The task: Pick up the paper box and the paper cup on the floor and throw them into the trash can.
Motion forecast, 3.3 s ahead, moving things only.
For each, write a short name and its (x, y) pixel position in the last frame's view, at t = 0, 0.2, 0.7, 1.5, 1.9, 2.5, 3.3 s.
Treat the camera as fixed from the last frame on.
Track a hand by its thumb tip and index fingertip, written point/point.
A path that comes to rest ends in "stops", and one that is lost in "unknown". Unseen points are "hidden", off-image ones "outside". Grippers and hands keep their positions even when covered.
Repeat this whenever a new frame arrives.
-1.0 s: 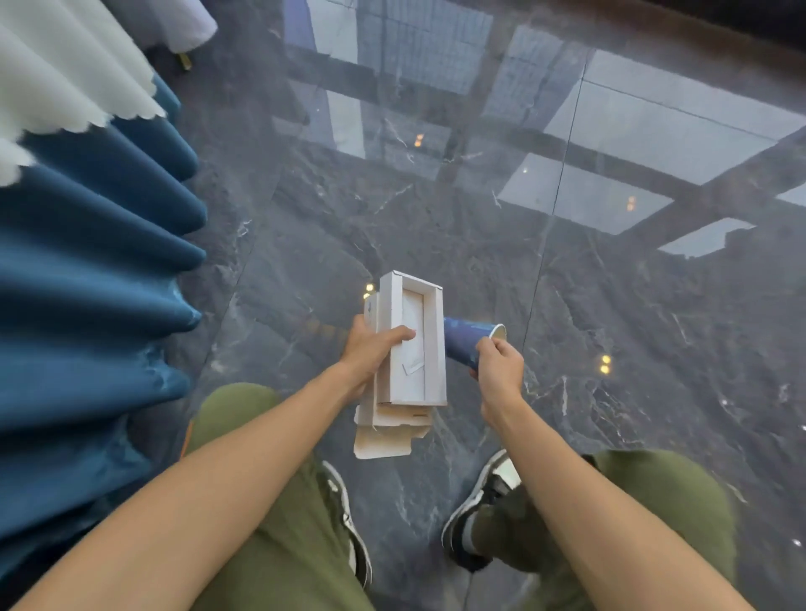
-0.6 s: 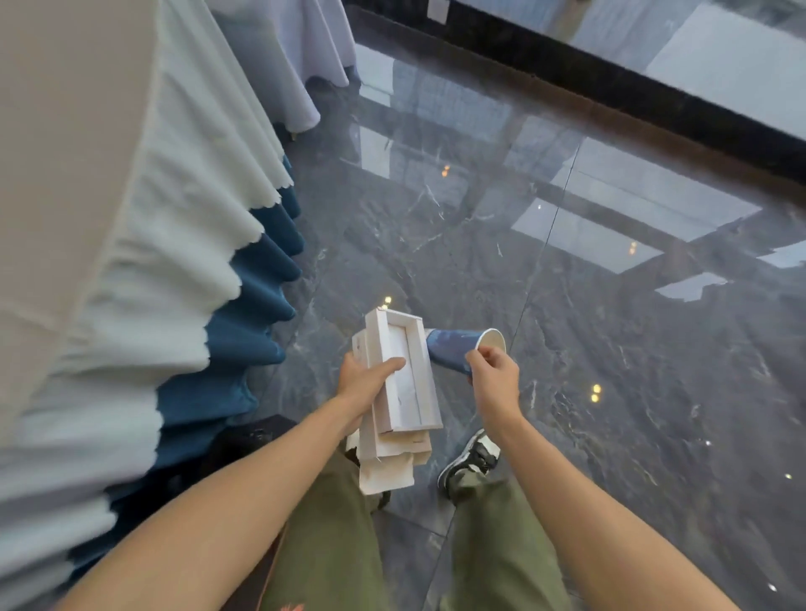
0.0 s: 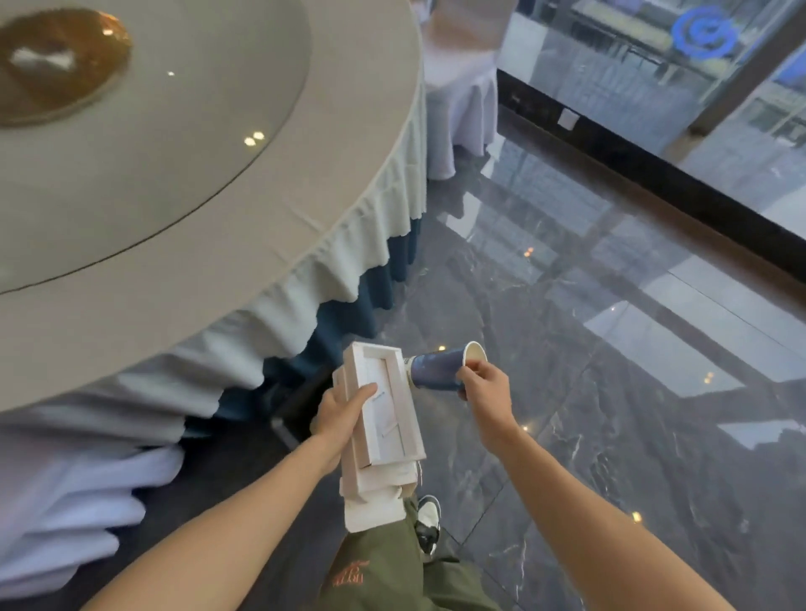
blue paper cup: (445, 368) (400, 403) (312, 435) hidden hidden hidden hidden
white paper box tray: (384, 404) (330, 453) (200, 502) (228, 449) (269, 419) (270, 394) (270, 394)
white paper box with open flaps: (370, 469) (326, 521) (222, 567) (247, 512) (278, 482) (282, 489) (308, 428)
left hand: (369, 388)/(348, 394) (313, 434)/(301, 442) (207, 484)/(210, 497) (236, 441)/(237, 455) (261, 432)/(264, 446) (252, 455)/(265, 464) (280, 444)/(287, 445)
right hand: (458, 386)/(459, 388) (421, 413)/(422, 419) (322, 433)/(319, 427) (286, 441)/(289, 454) (316, 432)/(317, 435) (333, 410)/(341, 415) (317, 415)/(325, 425)

